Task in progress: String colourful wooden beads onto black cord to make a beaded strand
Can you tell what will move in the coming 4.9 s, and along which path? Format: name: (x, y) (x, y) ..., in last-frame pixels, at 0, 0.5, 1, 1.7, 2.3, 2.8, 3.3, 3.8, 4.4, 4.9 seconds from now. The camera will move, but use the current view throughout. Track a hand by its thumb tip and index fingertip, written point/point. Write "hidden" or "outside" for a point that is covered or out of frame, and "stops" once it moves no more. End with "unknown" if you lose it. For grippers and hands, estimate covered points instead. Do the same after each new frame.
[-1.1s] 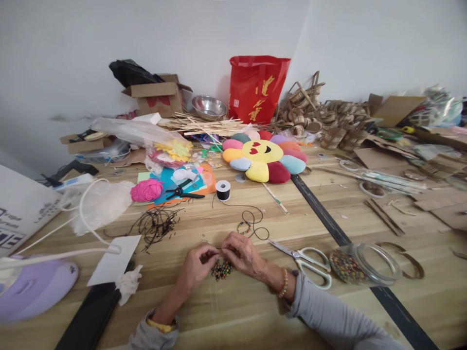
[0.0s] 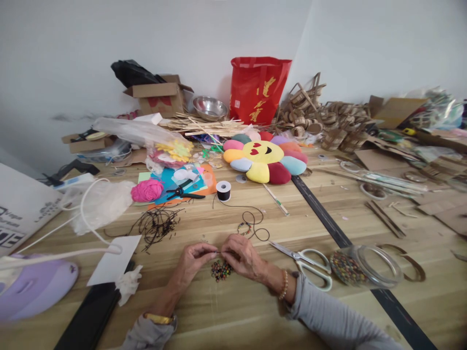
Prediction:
left hand: (216, 256)/(217, 253) (219, 257)/(214, 256) (215, 252)/(214, 256) (215, 256)/(215, 259) (210, 267)/(214, 271) (213, 255)/(211, 255) (215, 258)/(213, 254) (216, 257)/(213, 255) stops
right hand: (223, 253)/(224, 258) (220, 259)/(221, 259) (228, 251)/(221, 249) (224, 252)/(222, 256) (224, 252)/(223, 256) (224, 252)/(225, 257) (223, 255)/(224, 260) (222, 255)/(224, 260) (221, 256)/(224, 260) (219, 262)/(220, 261)

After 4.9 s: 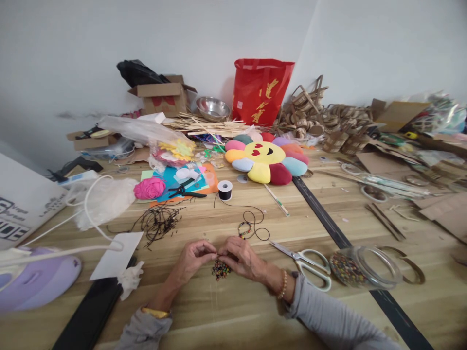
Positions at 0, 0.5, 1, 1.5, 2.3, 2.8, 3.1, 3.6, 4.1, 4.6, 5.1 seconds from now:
left hand: (218, 257)/(215, 256) (219, 255)/(215, 258) (216, 251)/(212, 254) (213, 252)/(214, 252) (210, 274)/(213, 277) (211, 261)/(211, 262) (215, 257)/(211, 255) (214, 255)/(213, 254) (214, 255)/(212, 253) stops
right hand: (220, 260)/(221, 258) (221, 258)/(221, 259) (222, 258)/(219, 252) (224, 250)/(222, 254) (225, 250)/(224, 253) (225, 250)/(224, 255) (224, 251)/(224, 256) (224, 253)/(225, 257) stops

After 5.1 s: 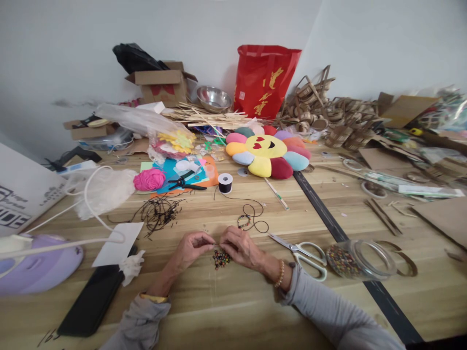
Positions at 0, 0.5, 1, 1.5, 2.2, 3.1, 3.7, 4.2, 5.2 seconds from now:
left hand: (215, 248)/(214, 246) (217, 248)/(213, 248) (214, 242)/(212, 245) (216, 245)/(214, 248) (217, 252)/(218, 256) (214, 243)/(214, 243) stops
right hand: (222, 246)/(222, 249) (219, 251)/(219, 248) (231, 239)/(222, 233) (222, 246)/(220, 248) (225, 240)/(224, 244) (225, 240)/(224, 245) (224, 242)/(224, 247) (223, 243)/(224, 247) (221, 246)/(220, 249)

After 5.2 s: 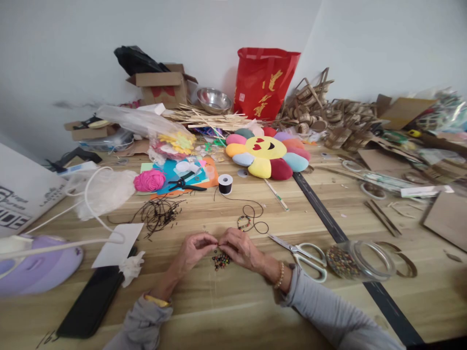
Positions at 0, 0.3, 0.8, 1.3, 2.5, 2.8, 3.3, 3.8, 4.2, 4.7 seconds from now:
left hand: (217, 249)/(216, 246) (216, 247)/(214, 248) (217, 246)/(214, 244) (216, 246)/(216, 244) (218, 248)/(216, 247) (218, 244)/(217, 249) (214, 240)/(213, 244) (212, 236)/(210, 241) (210, 233)/(208, 237) (210, 232)/(207, 237)
right hand: (221, 247)/(220, 250) (220, 249)/(219, 249) (221, 248)/(218, 246) (223, 244)/(221, 249) (221, 248)/(220, 249) (220, 249)/(220, 248) (234, 244)/(223, 238) (223, 241)/(220, 243) (226, 238)/(223, 240) (231, 235)/(230, 237)

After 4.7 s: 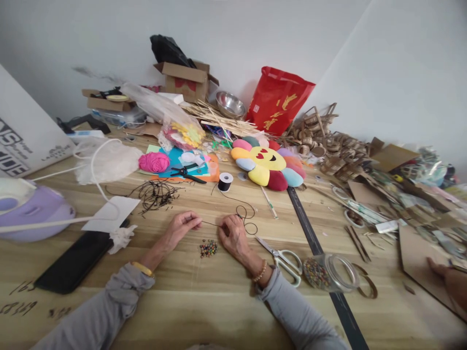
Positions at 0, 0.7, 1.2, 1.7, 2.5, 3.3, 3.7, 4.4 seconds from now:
black cord strung with colourful beads: (234, 218) (236, 220) (229, 229) (226, 225) (224, 222) (232, 231) (232, 231) (235, 266)
left hand: (204, 220)/(200, 224) (209, 236)/(206, 242) (207, 225)/(208, 231) (201, 210)/(201, 216) (196, 201)/(193, 206) (243, 214)/(243, 220) (242, 210)/(244, 209) (232, 269)/(236, 256)
right hand: (222, 228)/(220, 229) (209, 243)/(208, 240) (237, 227)/(234, 228) (240, 228)/(237, 231) (249, 221)/(248, 227) (233, 223)/(234, 229) (233, 224)/(233, 229) (235, 247)/(234, 249)

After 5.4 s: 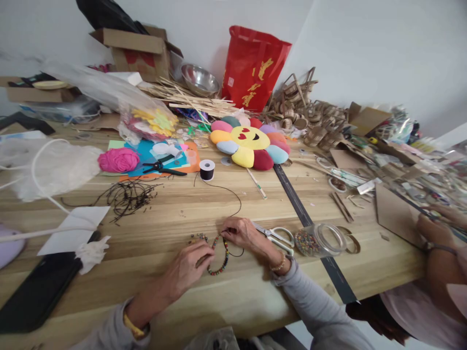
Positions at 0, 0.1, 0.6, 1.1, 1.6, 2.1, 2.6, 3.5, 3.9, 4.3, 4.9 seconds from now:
left hand: (212, 254)/(215, 260) (209, 249)/(212, 253) (214, 240)/(217, 243) (215, 240)/(217, 243) (213, 240)/(217, 243) (214, 240)/(217, 243) (213, 240)/(214, 245) (211, 244)/(215, 250) stops

